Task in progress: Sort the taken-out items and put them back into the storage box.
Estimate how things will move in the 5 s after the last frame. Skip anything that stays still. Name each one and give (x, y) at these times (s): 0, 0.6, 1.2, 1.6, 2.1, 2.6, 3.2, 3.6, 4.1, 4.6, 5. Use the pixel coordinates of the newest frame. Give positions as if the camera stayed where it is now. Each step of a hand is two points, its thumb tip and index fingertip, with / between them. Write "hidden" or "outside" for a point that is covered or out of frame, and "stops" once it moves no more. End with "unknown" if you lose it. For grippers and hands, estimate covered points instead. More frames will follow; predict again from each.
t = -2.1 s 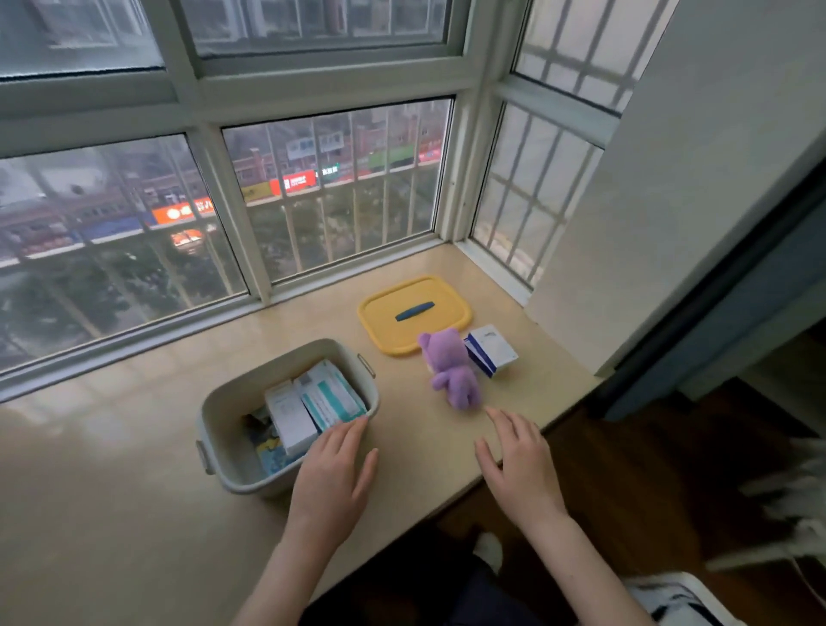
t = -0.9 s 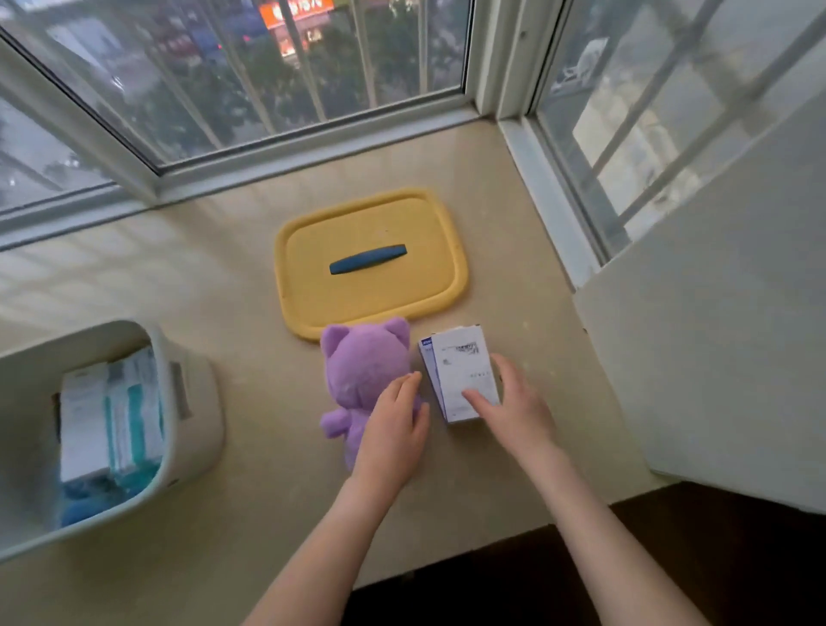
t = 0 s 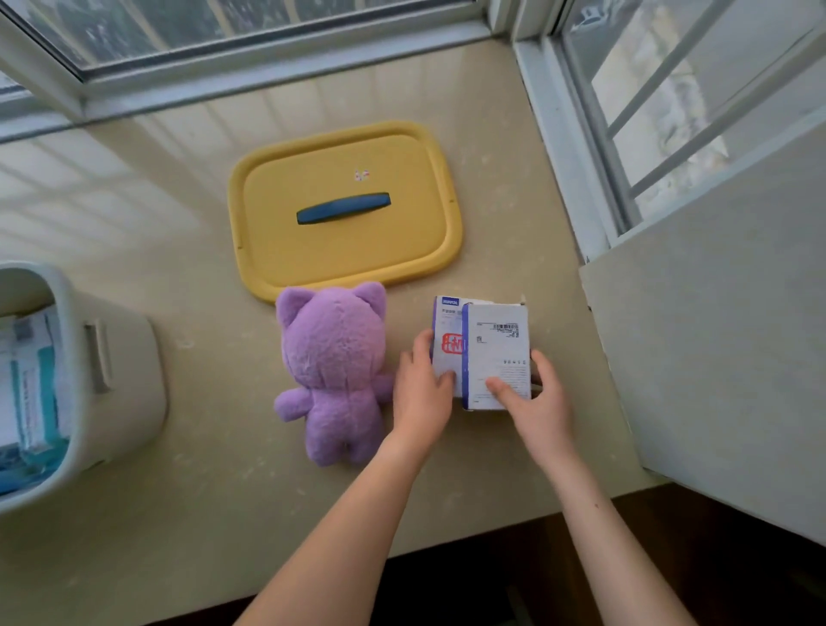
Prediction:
white carton with red stamp: (450, 346) (372, 439) outside outside outside outside (16, 360) stops
white carton with dark blue side: (497, 355) (488, 456) outside outside outside outside (59, 377) outside outside outside outside
left hand: (449, 373)/(437, 331) (360, 478)/(332, 414) outside outside outside outside (11, 390)/(3, 372) outside outside outside outside
right hand: (490, 379)/(513, 354) (482, 484)/(526, 423) outside outside outside outside (59, 411)/(113, 366) outside/(34, 350) outside outside/(35, 343) outside

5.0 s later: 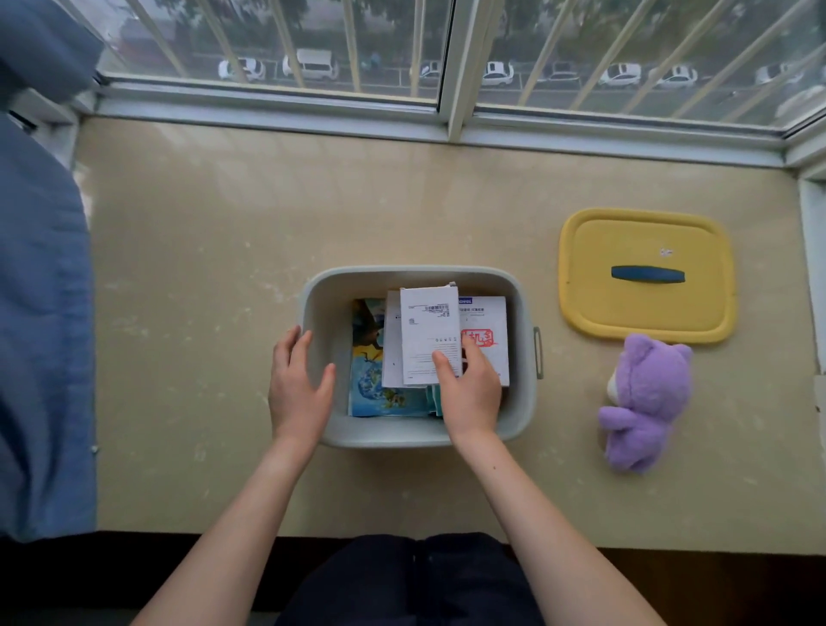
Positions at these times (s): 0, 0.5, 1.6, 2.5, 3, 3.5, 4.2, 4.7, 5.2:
white carton with dark blue side: (430, 334) (400, 337) (410, 337) stops
purple plush toy: (647, 403) (647, 403) (647, 403) (647, 403) (647, 403) (636, 393) (644, 437) (486, 411) (366, 362)
left hand: (331, 363)/(306, 330) (321, 370)/(305, 332) (321, 368)/(309, 325) (566, 514)/(575, 466) (595, 416)/(586, 371) (552, 411)/(542, 372) (525, 440)/(520, 401) (311, 408)/(294, 367) (306, 381)/(290, 344)
right hand: (439, 352)/(454, 335) (407, 351)/(426, 341) (404, 356)/(412, 324) (745, 561)/(746, 520) (712, 447)/(724, 414) (633, 419)/(664, 380) (675, 461)/(678, 406) (482, 439)/(532, 376) (351, 383)/(400, 325)

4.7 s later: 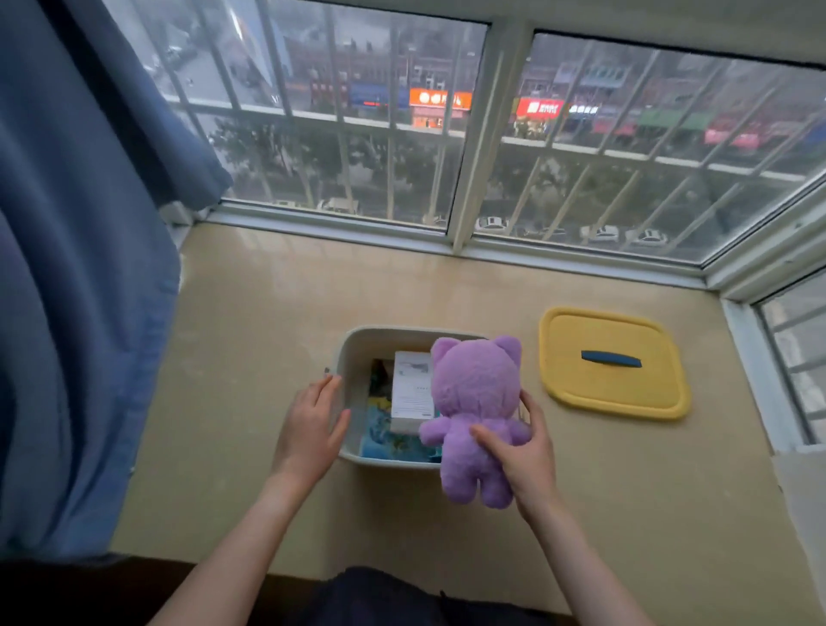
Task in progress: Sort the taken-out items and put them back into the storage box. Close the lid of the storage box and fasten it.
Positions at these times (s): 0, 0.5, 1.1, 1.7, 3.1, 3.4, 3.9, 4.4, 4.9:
purple plush toy: (475, 417) (384, 389) (367, 386) (367, 392) stops
left hand: (344, 409)/(335, 379) (336, 403)/(326, 376) (328, 405)/(328, 377) (328, 407)/(328, 379) (593, 411)/(577, 381) (603, 374)/(586, 344) (572, 373)/(541, 351) (565, 380)/(543, 348) (578, 381)/(553, 349)
right hand: (471, 430)/(508, 389) (373, 400)/(413, 361) (363, 404)/(383, 367) (356, 411)/(373, 377) (697, 452)/(694, 424) (706, 402)/(719, 376) (649, 391)/(675, 374) (645, 392)/(673, 372) (668, 400)/(696, 379)

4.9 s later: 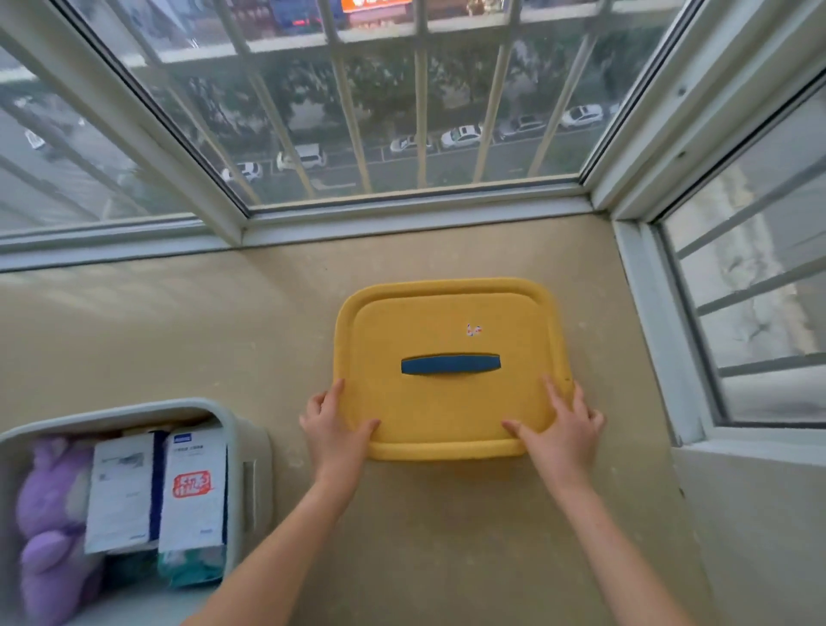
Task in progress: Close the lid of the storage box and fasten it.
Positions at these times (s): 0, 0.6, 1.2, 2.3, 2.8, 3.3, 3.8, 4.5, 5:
yellow lid with blue handle: (450, 365) (277, 460) (17, 565) (48, 541) (54, 534) (68, 527) stops
left hand: (374, 419)/(337, 379) (103, 589)/outside outside outside (154, 543)/(158, 462) (171, 534)/(177, 450) (176, 534)/(181, 450) outside outside
right hand: (506, 418)/(550, 374) (424, 541)/(517, 458) (131, 625)/(224, 545) (157, 583)/(227, 519) (212, 512)/(275, 464) (206, 529)/(259, 477) (205, 529)/(254, 477) outside outside

